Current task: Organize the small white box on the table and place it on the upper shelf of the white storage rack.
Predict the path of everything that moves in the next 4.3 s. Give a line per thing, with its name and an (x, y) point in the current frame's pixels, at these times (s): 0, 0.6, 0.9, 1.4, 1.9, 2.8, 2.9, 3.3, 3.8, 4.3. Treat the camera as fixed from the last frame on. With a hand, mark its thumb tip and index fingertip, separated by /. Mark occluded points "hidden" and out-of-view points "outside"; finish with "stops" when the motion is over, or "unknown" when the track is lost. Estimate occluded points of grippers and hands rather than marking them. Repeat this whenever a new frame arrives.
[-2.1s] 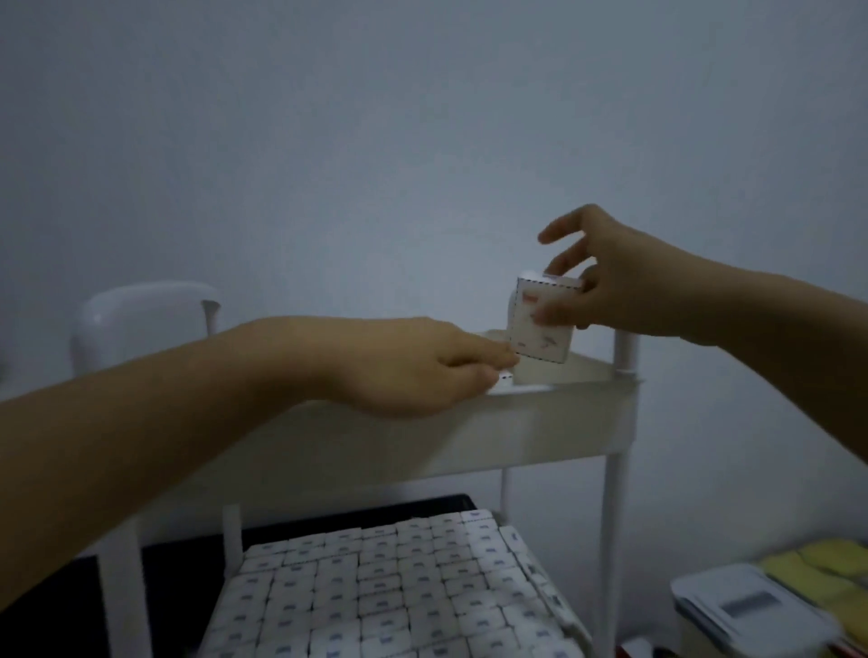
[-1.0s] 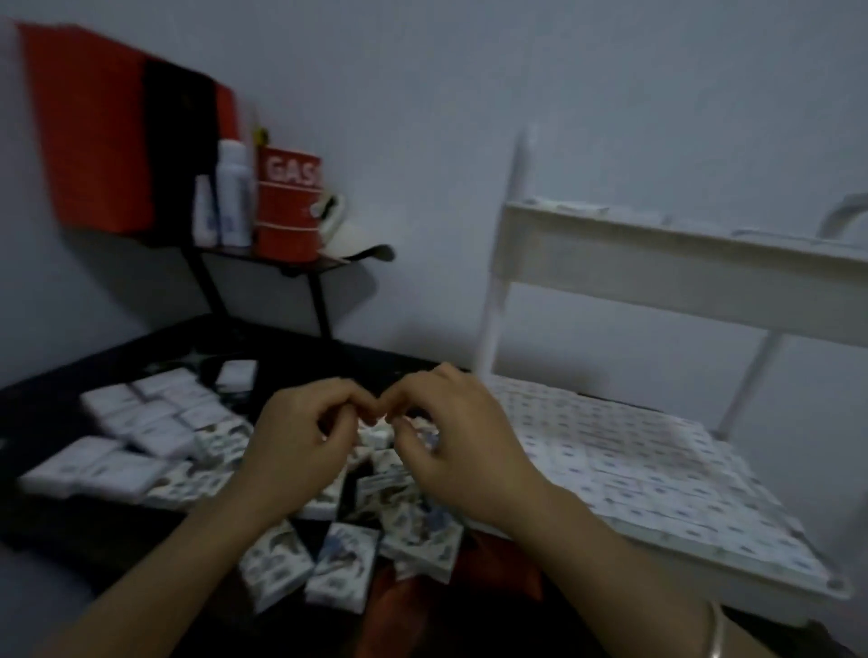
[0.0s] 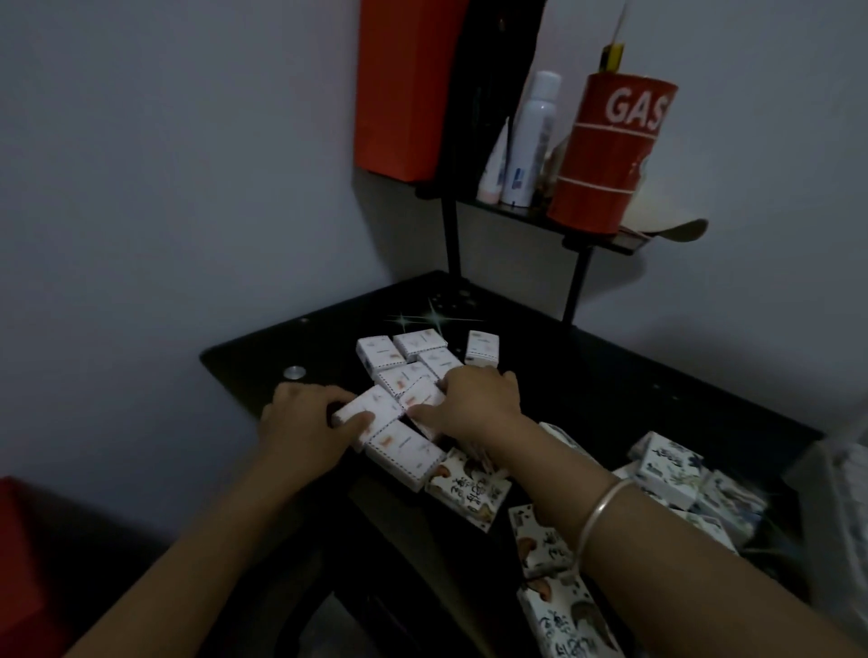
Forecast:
small white box with striped edges: (369, 411) (718, 304) outside hidden hidden hidden hidden hidden hidden hidden
small white box with striped edges: (423, 403) (851, 311) hidden hidden hidden hidden hidden hidden hidden hidden
left hand: (365, 413)/(360, 395) (677, 297)/(665, 256) outside unknown
right hand: (407, 401)/(444, 392) (799, 280)/(825, 254) unknown

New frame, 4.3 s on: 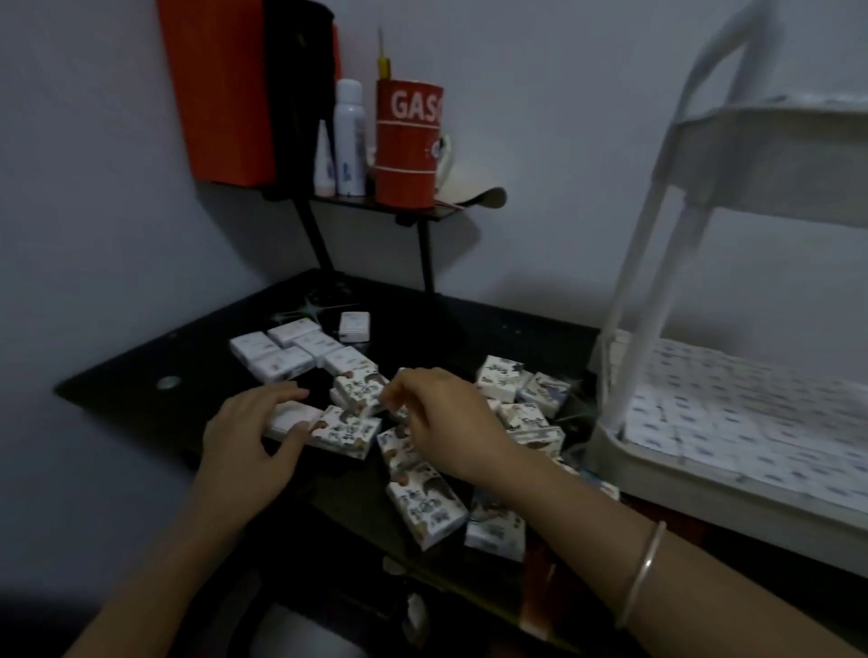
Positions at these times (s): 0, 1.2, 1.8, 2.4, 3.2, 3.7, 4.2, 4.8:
small white box with striped edges: (294, 419) (347, 337) outside outside outside outside hidden hidden
small white box with striped edges: (349, 362) (422, 293) outside outside outside hidden hidden hidden
left hand: (302, 428)/(312, 395) (354, 347)/(352, 302) outside outside outside outside outside (371, 372)/(395, 375)
right hand: (414, 403)/(381, 395) (430, 287)/(431, 248) outside outside outside outside outside (537, 372)/(532, 371)

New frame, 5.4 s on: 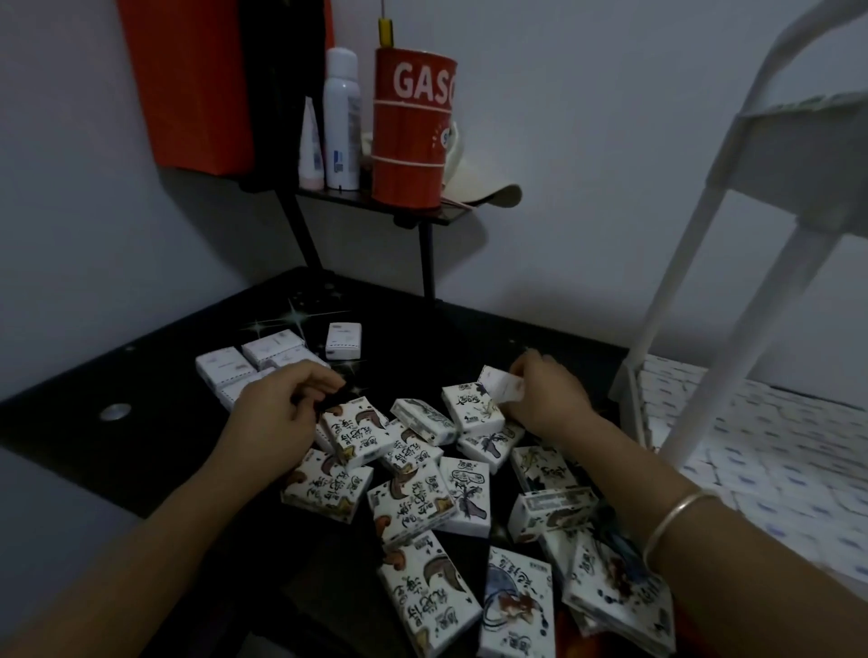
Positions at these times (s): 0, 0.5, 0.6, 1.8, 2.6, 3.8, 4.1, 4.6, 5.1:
small white box with striped edges: (500, 385) (467, 351) (460, 354) hidden outside hidden hidden hidden hidden
small white box with striped edges: (324, 437) (336, 430) (343, 427) hidden outside hidden hidden hidden hidden
small white box with striped edges: (241, 389) (241, 389) (241, 389) (241, 389) (241, 389) (241, 389) (241, 389) (241, 389) (277, 384)
left hand: (302, 398)/(342, 385) (354, 434)/(345, 414) (362, 436)/(348, 423) outside outside outside outside (235, 384)/(242, 366) (265, 367)/(258, 333)
right hand: (498, 405)/(515, 371) (463, 372)/(478, 330) (452, 375)/(470, 337) unknown

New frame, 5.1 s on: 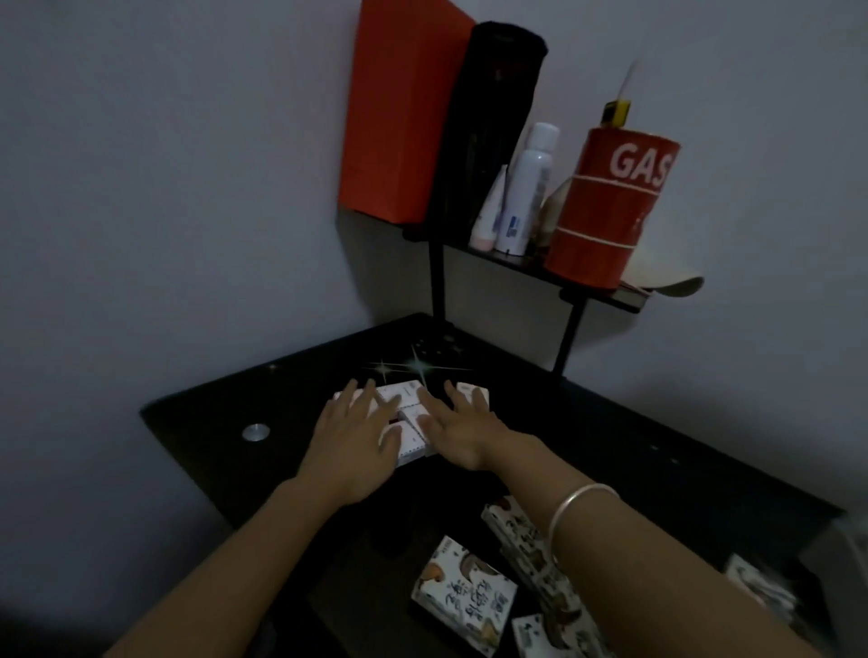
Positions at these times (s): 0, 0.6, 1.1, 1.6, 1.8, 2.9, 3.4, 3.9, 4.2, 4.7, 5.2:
small white box with striped edges: (406, 441) (434, 506) (433, 511) (585, 435) outside outside outside outside outside outside hidden
small white box with striped edges: (422, 419) (464, 471) (468, 472) (734, 367) hidden hidden hidden hidden hidden hidden hidden
small white box with striped edges: (350, 399) (401, 465) (391, 458) hidden hidden hidden hidden hidden hidden hidden hidden
small white box with striped edges: (473, 396) (486, 434) (497, 444) stops
small white box with striped edges: (400, 395) (433, 440) stops
left hand: (396, 418)/(392, 379) (421, 474)/(404, 463) (440, 516)/(400, 485) (583, 430)/(578, 416) outside outside outside outside outside outside outside
right hand: (416, 415)/(419, 385) (456, 491)/(470, 445) (462, 490)/(504, 485) (728, 333)/(718, 305) unknown

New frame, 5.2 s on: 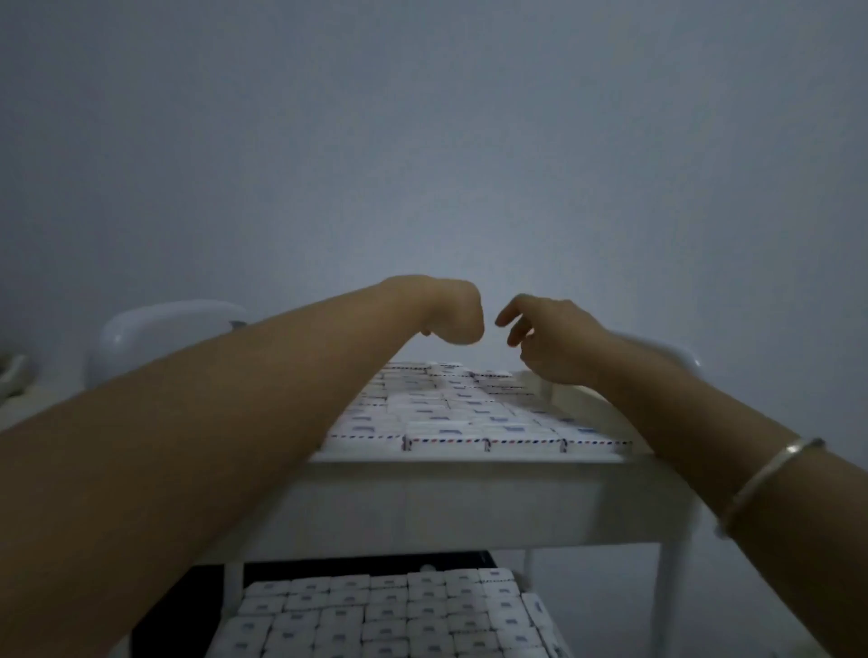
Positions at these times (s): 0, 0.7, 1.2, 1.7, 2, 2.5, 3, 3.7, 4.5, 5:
small white box with striped edges: hidden hidden outside outside outside (104, 424) (467, 266) (473, 325) (481, 350) (485, 364)
small white box with striped edges: outside outside outside outside outside hidden (531, 299) (491, 355) (498, 375) hidden
left hand: (465, 330)/(470, 325) outside outside outside outside (165, 374)/(183, 293) (460, 259)/(455, 238) (469, 315)/(463, 300) (479, 343)/(479, 337) (453, 339)/(487, 340)
right hand: (524, 339)/(497, 321) outside outside outside outside (281, 399)/(298, 287) (528, 294)/(531, 266) (485, 361)/(476, 339) (512, 371)/(510, 379) (513, 366)/(506, 378)

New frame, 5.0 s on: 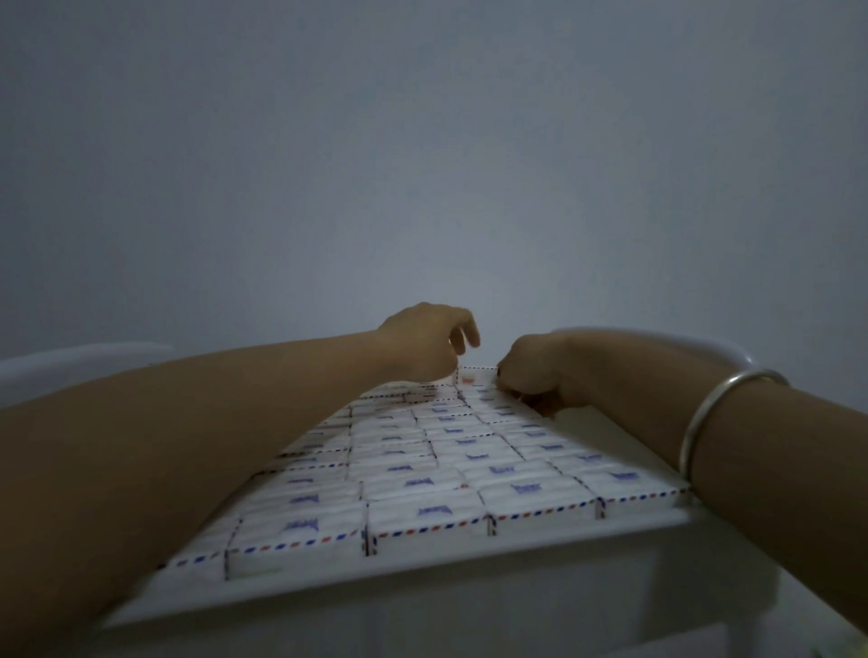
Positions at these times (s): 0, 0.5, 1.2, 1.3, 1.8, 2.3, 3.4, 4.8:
illustrated box with blue figure: hidden hidden hidden hidden hidden hidden outside (667, 452)
left hand: (435, 353)/(476, 350) (430, 308)/(452, 330) unknown
right hand: (509, 377)/(503, 394) (508, 326)/(483, 321) outside outside unknown

